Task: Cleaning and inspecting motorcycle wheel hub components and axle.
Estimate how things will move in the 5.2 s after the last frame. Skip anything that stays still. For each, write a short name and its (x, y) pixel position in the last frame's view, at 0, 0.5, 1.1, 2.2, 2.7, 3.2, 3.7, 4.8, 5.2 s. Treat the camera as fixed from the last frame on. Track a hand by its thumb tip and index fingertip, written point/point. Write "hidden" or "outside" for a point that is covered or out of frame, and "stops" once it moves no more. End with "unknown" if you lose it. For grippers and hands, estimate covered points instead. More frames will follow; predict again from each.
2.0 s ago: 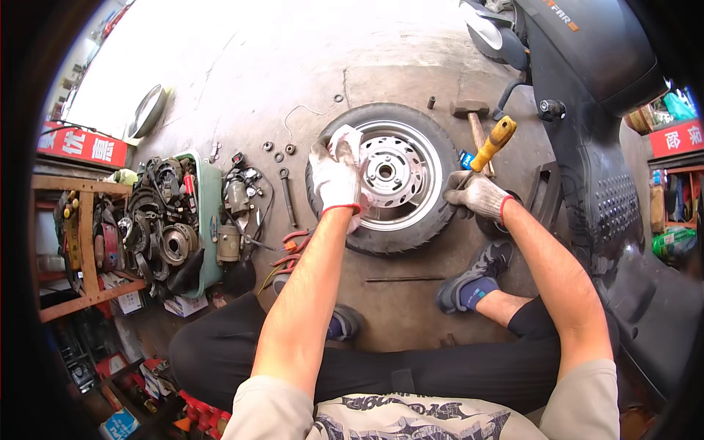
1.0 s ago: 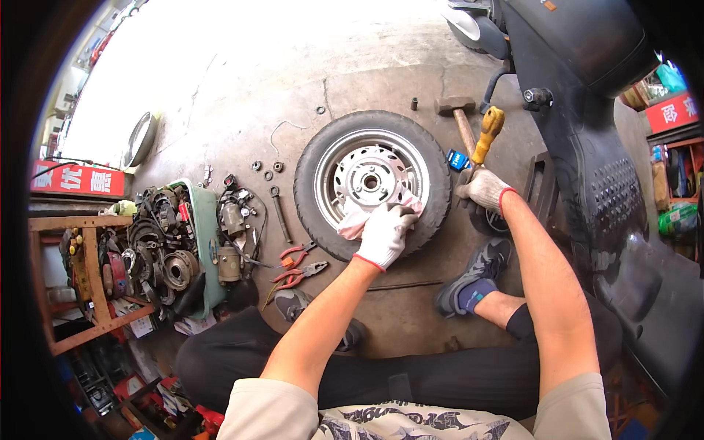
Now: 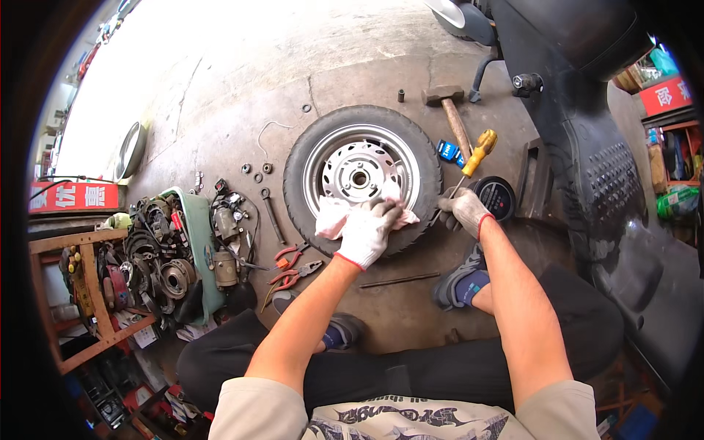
pale pink cleaning rag: (343, 218) (363, 163) (322, 216) (392, 151) (341, 138) (329, 160) (378, 191) (377, 207) (396, 203)
yellow-handled screwdriver: (471, 166) (441, 226) (424, 240) (412, 253) stops
left hand: (390, 221)/(399, 207) (358, 167)/(359, 157) (382, 211)/(389, 192) (310, 193)/(286, 178) (313, 202)/(290, 188) stops
right hand: (441, 201)/(442, 204) (419, 255)/(419, 260) (419, 261)/(420, 265) (390, 166)/(393, 149) (347, 149)/(335, 140) (335, 192)/(318, 181) (372, 222)/(348, 204) (392, 210)/(369, 200) (404, 205)/(387, 200)

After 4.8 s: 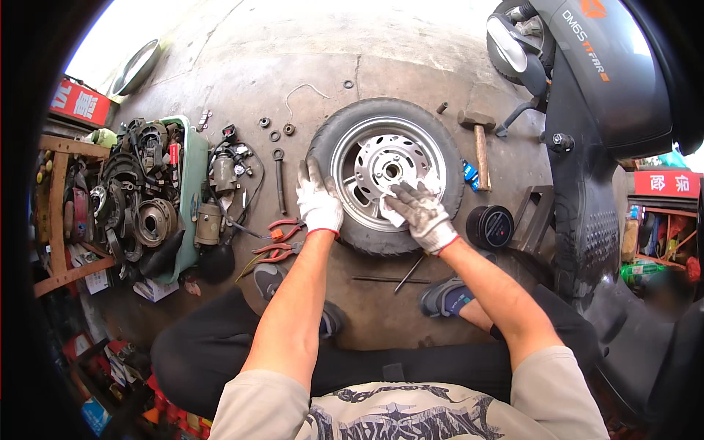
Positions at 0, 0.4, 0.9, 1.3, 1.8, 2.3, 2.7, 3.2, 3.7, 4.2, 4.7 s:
pale pink cleaning rag: (398, 203) (415, 205) (437, 169) (424, 127) (383, 228) (434, 272) stops
round black grease tin lid: (496, 227) (496, 227) (496, 227) (496, 227) (496, 227) (496, 227) (496, 227) (484, 215) (491, 222) (507, 238) (516, 234)
left hand: (329, 180)/(311, 158) (330, 179)/(312, 158) (334, 176)/(315, 156) (336, 179)/(317, 157) (326, 177)/(309, 155) (380, 157)/(378, 134) (464, 251)/(467, 245) (460, 249)/(461, 229) (471, 253)/(457, 227) (460, 251)/(455, 230) (459, 248)/(459, 233)
right hand: (410, 210)/(392, 194) (423, 209)/(408, 199) (445, 170)/(444, 156) (416, 144)/(420, 127) (369, 242)/(367, 224) (511, 226)/(506, 208) (495, 216)/(509, 195) (472, 226)/(503, 202) (486, 227)/(513, 207) (518, 232)/(515, 223) (518, 236)/(533, 228)

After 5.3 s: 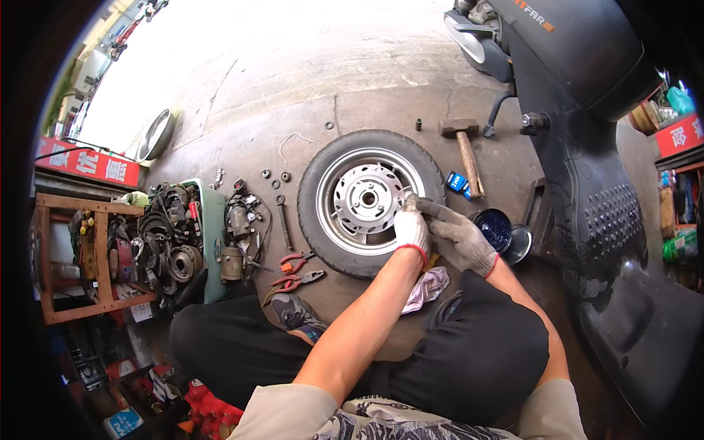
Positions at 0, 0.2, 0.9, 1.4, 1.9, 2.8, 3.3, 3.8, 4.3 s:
pale pink cleaning rag: (427, 288) (427, 288) (427, 288) (419, 275) (451, 223) (214, 205) (250, 204) (231, 219) (223, 217)
short metal spacer tube: (418, 124) (418, 124) (418, 124) (422, 125) (400, 110) (264, 214) (275, 223) hidden hidden
left hand: (416, 195)/(428, 197) (422, 197)/(433, 203) (398, 191)/(402, 190) (424, 124)/(421, 112) (392, 103)/(387, 106) (264, 210)/(282, 216) (262, 225)/(274, 227) (275, 237)/(276, 230) (273, 239)/(274, 232)
right hand: (440, 225)/(422, 206) (446, 229)/(428, 209) (432, 287)/(422, 275) (422, 292)/(421, 286) (451, 267)/(435, 262) (277, 215)/(274, 203) (287, 177)/(288, 180) (278, 223)/(278, 222) (278, 231)/(278, 219)

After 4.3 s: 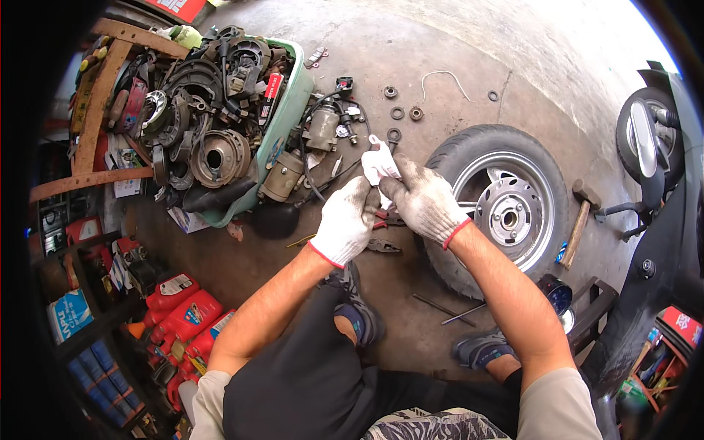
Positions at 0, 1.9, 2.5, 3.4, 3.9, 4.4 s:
pale pink cleaning rag: (381, 167) (386, 171) (391, 171) (380, 170) (414, 162) (382, 161)
left hand: (372, 195)/(378, 185) (377, 205)/(383, 200) (377, 208)/(377, 196) (374, 208)/(378, 191) (384, 208)/(383, 195) (377, 210)/(379, 194)
right hand: (386, 187)/(389, 169) (393, 198)/(398, 169) (392, 198)/(396, 175) (384, 191)/(391, 164) (413, 156)/(410, 153) (383, 180)/(390, 168)

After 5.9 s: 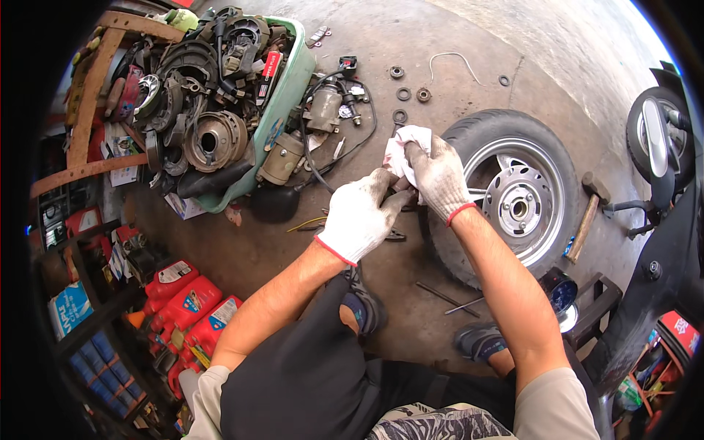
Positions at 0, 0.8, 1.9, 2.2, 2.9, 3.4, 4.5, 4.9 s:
pale pink cleaning rag: (406, 152) (410, 159) (390, 155) (418, 164) (416, 170) (382, 167) (384, 152) (425, 164)
short metal spacer tube: (399, 185) (388, 182) (377, 185) (391, 180) (397, 183) hidden hidden (396, 185)
left hand: (401, 196)/(391, 181) (390, 189)/(384, 176) (392, 188)/(390, 178) (390, 188)/(389, 198) (388, 196)/(386, 182) (397, 197)/(388, 189) (378, 199)/(381, 185) (387, 194)/(384, 186)
right hand: (409, 146)/(408, 140) (408, 160)/(406, 161) (389, 182)/(391, 151) (415, 146)/(419, 137) (410, 144)/(403, 149) (387, 175)/(390, 163) (391, 184)/(392, 166) (429, 145)/(418, 140)

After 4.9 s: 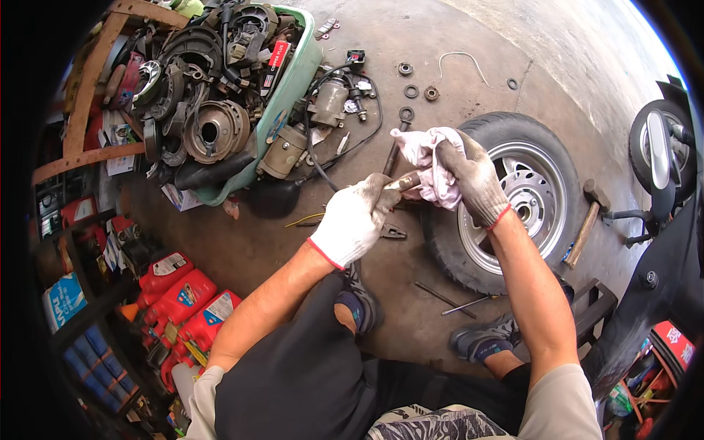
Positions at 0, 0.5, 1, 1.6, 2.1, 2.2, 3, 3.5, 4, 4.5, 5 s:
pale pink cleaning rag: (432, 163) (417, 182) (419, 170) (420, 166) (416, 183) (416, 170) (412, 168) (437, 158) (414, 160) (407, 160) (414, 159)
left hand: (394, 192)/(390, 183) (390, 193)/(390, 174) (393, 192)/(391, 190) (395, 188)/(393, 208) (401, 197)/(394, 188) (400, 198)/(393, 189) (391, 201)/(387, 187) (397, 196)/(393, 190) (401, 202)/(399, 186) (405, 202)/(402, 201) (399, 197)/(394, 206)
right hand: (438, 144)/(427, 138) (408, 162)/(403, 165) (417, 172)/(414, 165) (419, 173)/(413, 164) (414, 165)/(407, 169) (415, 175)/(410, 172) (409, 175)/(412, 159) (435, 150)/(432, 140) (421, 149)/(423, 144) (411, 177)/(415, 160) (430, 172)/(413, 177)

